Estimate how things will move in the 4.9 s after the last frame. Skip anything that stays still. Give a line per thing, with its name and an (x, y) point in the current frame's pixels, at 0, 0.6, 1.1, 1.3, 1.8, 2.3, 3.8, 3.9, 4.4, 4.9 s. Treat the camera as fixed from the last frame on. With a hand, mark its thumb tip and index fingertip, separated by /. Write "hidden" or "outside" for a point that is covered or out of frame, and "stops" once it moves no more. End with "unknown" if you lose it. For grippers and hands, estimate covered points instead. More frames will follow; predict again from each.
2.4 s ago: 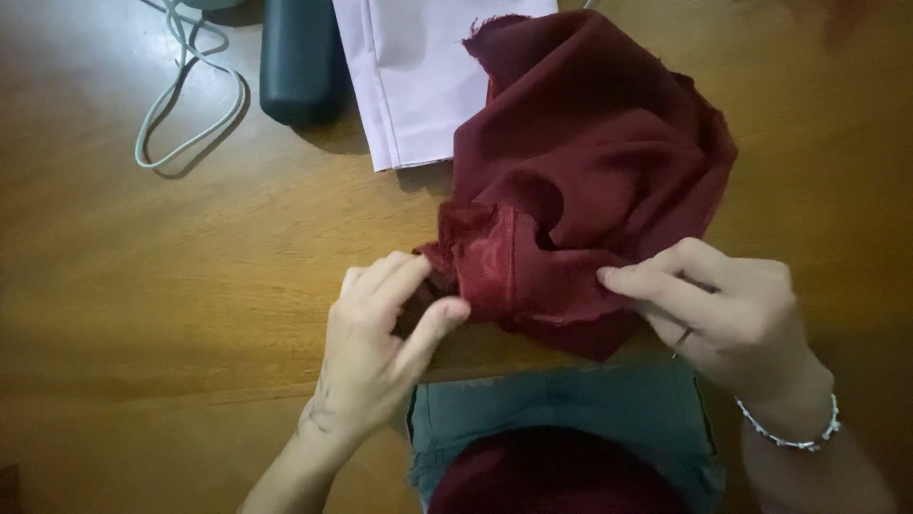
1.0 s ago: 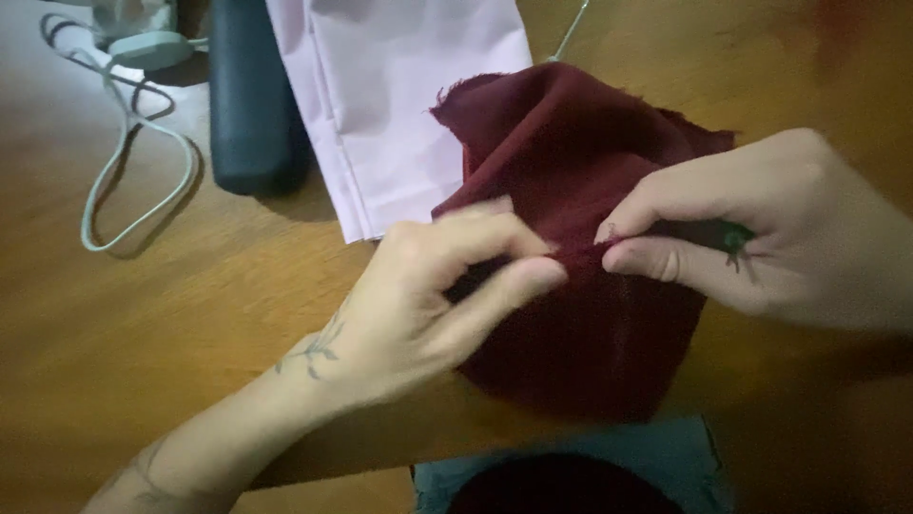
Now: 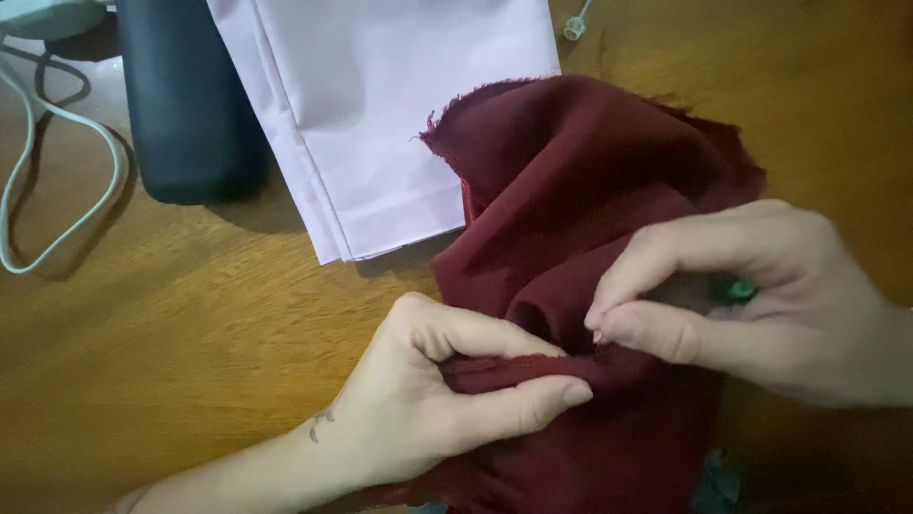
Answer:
burgundy fabric piece: (599, 278) (593, 276) (587, 273) stops
green-handled seam ripper: (740, 291) (773, 264) (770, 246) (750, 224) (722, 321) (704, 385) (672, 390) (672, 388) (690, 395) (680, 393)
left hand: (579, 398)/(589, 387) (578, 400)/(584, 395) (575, 395)/(576, 393) (571, 393)/(578, 370) (562, 370)/(572, 367) (559, 376)/(563, 353) (561, 377)/(562, 372) (562, 379)/(563, 371) (563, 380)/(567, 364) (564, 382)/(570, 362)
right hand: (607, 332)/(598, 335) (659, 267)/(651, 275) (705, 249)/(675, 210) (730, 249)/(663, 219) (608, 391)/(693, 397) (612, 384)/(716, 397) (605, 381)/(644, 389) (606, 381)/(687, 409) (615, 383)/(709, 410) (605, 387)/(714, 412)

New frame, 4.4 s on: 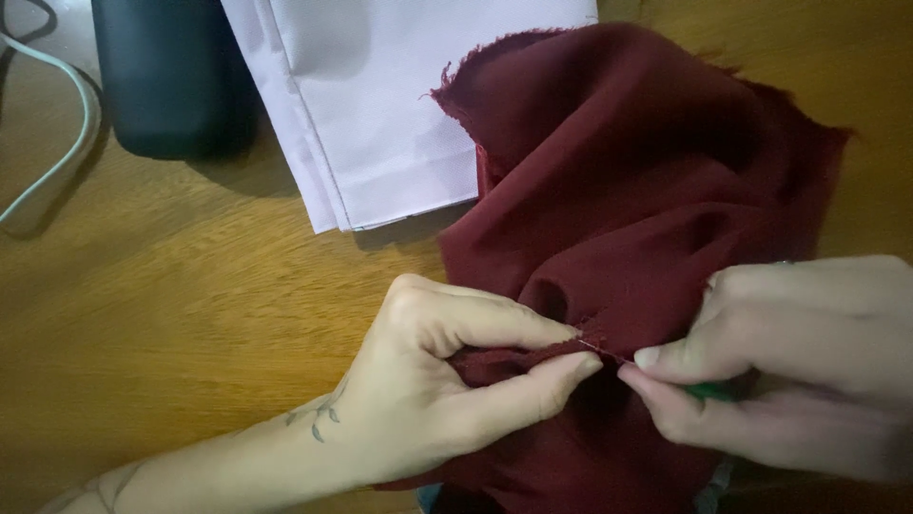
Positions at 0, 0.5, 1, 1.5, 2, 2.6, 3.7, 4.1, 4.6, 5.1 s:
green-handled seam ripper: (710, 390) (700, 387) (779, 351) hidden hidden hidden hidden hidden hidden (740, 351)
left hand: (591, 373)/(594, 355) (591, 375)/(597, 353) (595, 380)/(595, 374) (590, 380)/(603, 362) (587, 376)/(605, 351) (591, 382)/(603, 356) (590, 376)/(600, 367) (593, 390)/(603, 362) stops
right hand: (629, 374)/(730, 406) (619, 377)/(737, 409) (688, 326)/(700, 322) (622, 369)/(641, 369) (620, 359)/(649, 368) (649, 373)/(642, 343) (619, 362)/(626, 356) (641, 369)/(740, 387) (666, 272)/(630, 263) (619, 372)/(598, 343)

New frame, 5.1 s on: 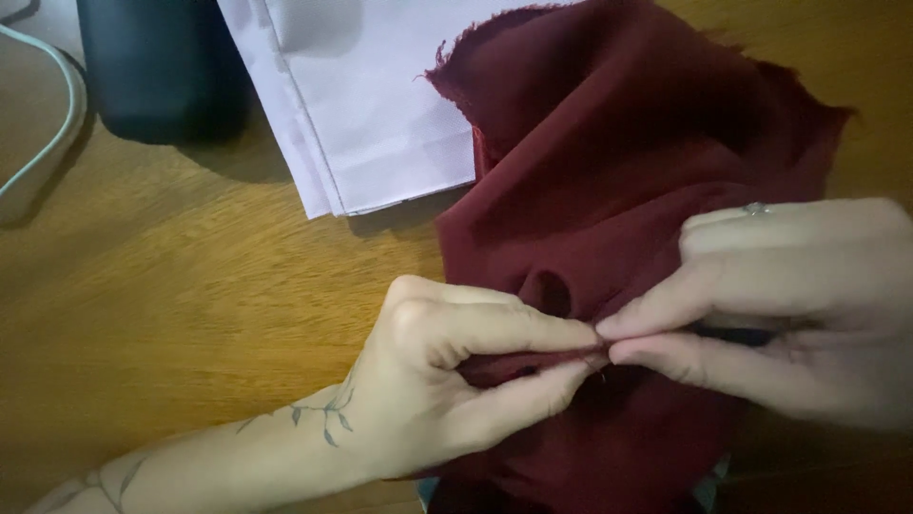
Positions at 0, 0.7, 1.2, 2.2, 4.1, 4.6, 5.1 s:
burgundy fabric piece: (625, 228) (626, 231) (631, 226) (648, 212) (674, 243) (671, 231) (656, 221)
green-handled seam ripper: (742, 336) (775, 299) (735, 315) hidden hidden hidden hidden
left hand: (589, 372)/(601, 342) (594, 383)/(603, 346) (570, 346)/(579, 329) (564, 298)/(519, 318) (573, 299)/(582, 284) (567, 285)/(565, 269) (541, 290)/(541, 266)
right hand: (620, 359)/(598, 329) (698, 319)/(680, 331) (643, 351)/(656, 372) (635, 325)/(560, 281) unknown

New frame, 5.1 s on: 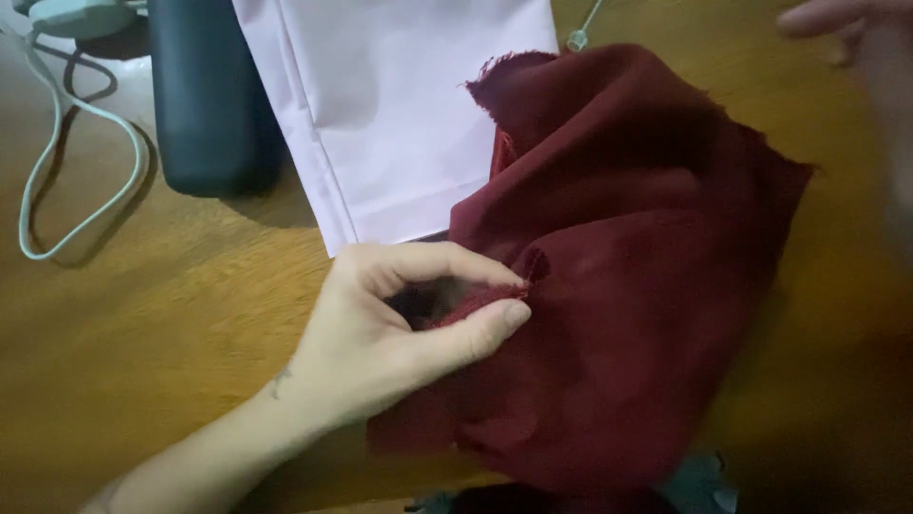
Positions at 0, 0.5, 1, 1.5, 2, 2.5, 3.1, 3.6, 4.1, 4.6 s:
burgundy fabric piece: (613, 257) (589, 246) (564, 219) (568, 215) (563, 214) (560, 217) (557, 222) stops
left hand: (522, 315)/(523, 296) (484, 305)/(496, 300) (465, 288)/(485, 283) (461, 283)/(489, 284) (461, 286)/(488, 279) (461, 289)/(485, 283) (462, 300)/(482, 295) (466, 300)/(482, 292) (470, 308)/(491, 311) (467, 302)/(483, 286)
right hand: (902, 37)/(789, 24) (542, 298)/(526, 311) (553, 284)/(545, 284) (531, 333)/(514, 323) (528, 332)/(511, 314) (532, 338)/(524, 334) (530, 337)/(516, 325) (531, 335)/(514, 324) (532, 335)/(522, 326) (529, 337)/(515, 329)

